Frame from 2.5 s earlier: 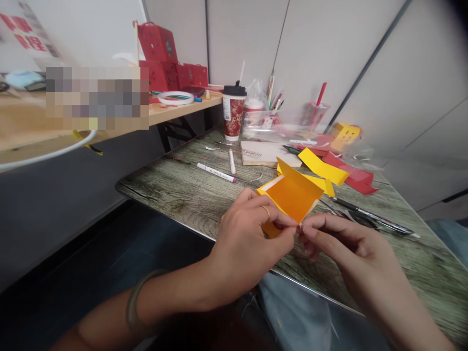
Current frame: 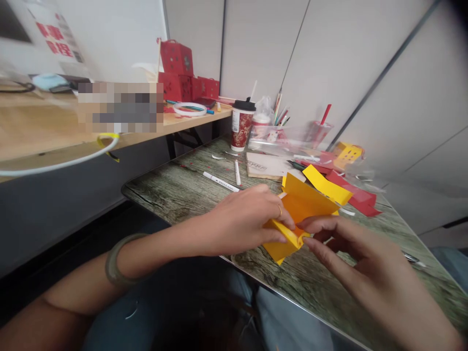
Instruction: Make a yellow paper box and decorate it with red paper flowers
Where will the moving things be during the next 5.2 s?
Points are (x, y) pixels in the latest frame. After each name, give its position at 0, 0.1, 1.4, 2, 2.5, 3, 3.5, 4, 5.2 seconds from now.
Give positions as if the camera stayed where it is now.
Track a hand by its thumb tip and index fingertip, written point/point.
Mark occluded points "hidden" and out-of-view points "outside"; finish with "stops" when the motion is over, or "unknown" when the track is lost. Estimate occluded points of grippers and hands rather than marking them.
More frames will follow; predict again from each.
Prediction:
yellow paper box: (296, 222) (294, 222) (284, 220) (288, 221) (289, 227) (287, 224) (288, 220) (285, 213) (285, 212)
white tape backing strip: hidden hidden hidden hidden (274, 205) (273, 202) (292, 215) (295, 214) (294, 209)
left hand: (288, 239)/(293, 231) (285, 237)/(290, 230) (289, 236)/(290, 237) (288, 240)/(298, 232) (275, 232)/(270, 204) (286, 252)/(269, 179) (287, 243)/(289, 172) (281, 228)/(294, 168) (282, 227)/(291, 162)
right hand: (308, 240)/(305, 236) (307, 243)/(305, 239) (317, 259)/(298, 243) (313, 247)/(312, 235) (326, 256)/(340, 263) (326, 254)/(320, 244) (311, 246)/(307, 234) (311, 250)/(305, 236) (317, 244)/(312, 229)

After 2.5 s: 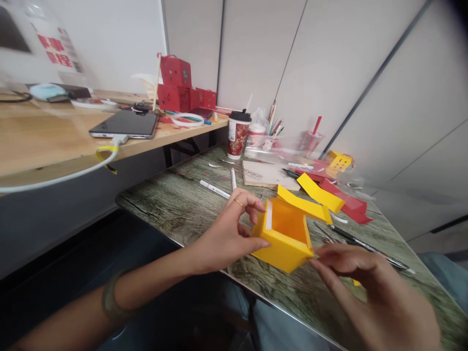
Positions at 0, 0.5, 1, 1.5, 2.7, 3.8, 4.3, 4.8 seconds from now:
yellow paper box: (284, 237) (281, 234) (282, 231) (279, 224) (277, 224) (276, 227) (281, 233) (282, 234)
white tape backing strip: (269, 215) (268, 211) (285, 226) (287, 225) (283, 221) (284, 223) (287, 231) (288, 232)
left hand: (270, 243)/(265, 215) (281, 263)/(265, 189) (283, 253)/(283, 184) (276, 239)/(287, 181) (277, 237)/(284, 176) (269, 241)/(288, 184) (282, 247)/(289, 189) (282, 245)/(291, 188)
right hand: (320, 266)/(333, 273) (319, 264)/(314, 255) (305, 256)/(301, 244) (305, 261)/(299, 246) (310, 254)/(305, 240) (306, 254)/(303, 256) (307, 259)/(306, 249) (300, 258)/(291, 242)

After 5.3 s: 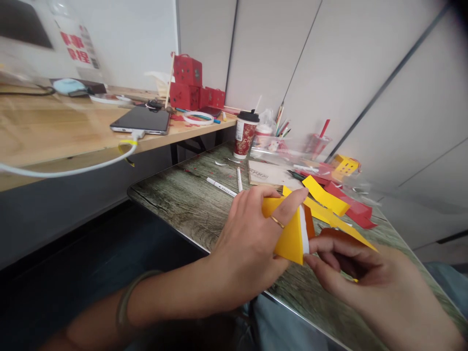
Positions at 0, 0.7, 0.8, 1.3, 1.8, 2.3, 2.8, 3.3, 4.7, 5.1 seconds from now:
yellow paper box: (291, 232) (290, 234) (291, 234) (292, 223) (287, 222) stops
black smartphone: (143, 120) (143, 120) (143, 120) (143, 120) (143, 120) (149, 125) (169, 173) (177, 199) (199, 202) (198, 200)
white charging cable: (71, 172) (71, 172) (71, 172) (71, 172) (71, 172) outside outside hidden hidden hidden
white tape backing strip: (304, 230) (304, 229) (304, 230) (290, 213) (289, 210) (289, 208) stops
left hand: (287, 243)/(305, 193) (287, 246)/(303, 191) (288, 247)/(302, 191) (301, 249)/(278, 191) (233, 201)/(232, 173) (173, 169)/(191, 171) (126, 155)/(187, 153) (146, 158)/(197, 190) (155, 158)/(232, 196) (162, 159)/(228, 211)
right hand: (308, 258)/(300, 260) (307, 254)/(302, 265) (310, 254)/(304, 266) (303, 236)/(303, 220) (189, 146)/(194, 169) (120, 145)/(132, 160) (106, 261)/(140, 275) unknown

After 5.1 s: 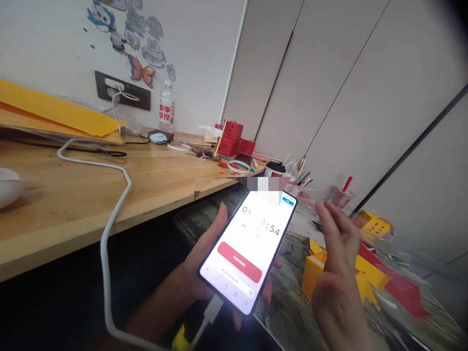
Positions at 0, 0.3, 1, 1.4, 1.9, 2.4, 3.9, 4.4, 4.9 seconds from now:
yellow paper box: (322, 275) (322, 275) (322, 275) (322, 275) (322, 275) (322, 275) (322, 275) (385, 299) (389, 308)
black smartphone: (249, 248) (247, 240) (227, 201) (225, 203) (222, 201) (217, 196) (191, 169) stops
white charging cable: (105, 249) (105, 251) (127, 246) (127, 249) (127, 250) (115, 250) (172, 216) stops
white tape backing strip: (330, 270) (330, 270) (330, 270) (330, 270) (330, 270) (330, 270) (330, 270) (356, 279) (353, 294)
left hand: (225, 207)/(284, 267) (225, 204)/(281, 258) (204, 190)/(246, 195) (199, 189)/(241, 191) (194, 187)/(239, 194) (184, 185)/(229, 181) (272, 252)/(274, 243) (331, 287)/(342, 280) (344, 304)/(360, 288)
right hand: (332, 281)/(320, 206) (318, 248)/(314, 226) (251, 239)/(241, 253) (247, 225)/(248, 246) (245, 224)/(242, 248) (236, 216)/(236, 241) unknown

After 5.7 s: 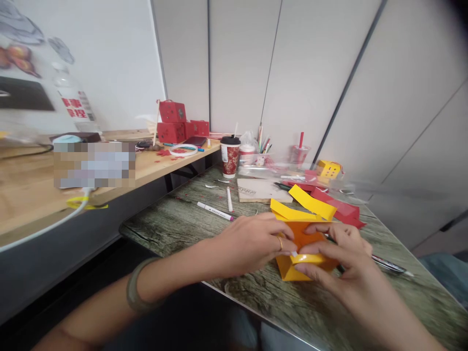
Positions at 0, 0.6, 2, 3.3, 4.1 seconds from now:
yellow paper box: (303, 251) (299, 256) (302, 258) (280, 240) (284, 267)
white tape backing strip: (294, 253) hidden hidden (285, 229) (285, 235)
left hand: (284, 251)/(297, 254) (287, 250)/(290, 257) (290, 254)/(288, 255) (295, 279)/(276, 203) (291, 295)/(289, 222)
right hand: (295, 263)/(296, 256) (295, 267)/(296, 265) (297, 267)/(295, 264) (302, 257)/(292, 253) (305, 257)/(292, 253)

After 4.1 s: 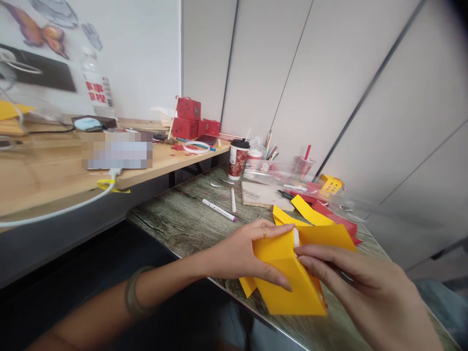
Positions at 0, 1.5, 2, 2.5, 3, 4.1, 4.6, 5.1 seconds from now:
yellow paper box: (292, 268) (286, 260) (283, 253) (282, 250) (281, 246) (277, 239) (274, 238) (264, 239)
white tape backing strip: (296, 239) (294, 240) (293, 238) (291, 236) (295, 240) (292, 233) (290, 233) (367, 204)
left hand: (293, 295)/(295, 229) (292, 296)/(295, 224) (289, 286)/(289, 217) (289, 284)/(290, 217) (289, 287)/(291, 217) (282, 267)/(287, 213) (281, 263)/(287, 212) (268, 270)/(260, 205)
right hand: (309, 262)/(298, 257) (304, 267)/(297, 265) (310, 264)/(301, 257) (305, 268)/(297, 263) (304, 258)/(304, 267) (300, 256)/(298, 269) (304, 256)/(299, 259) (374, 227)/(372, 225)

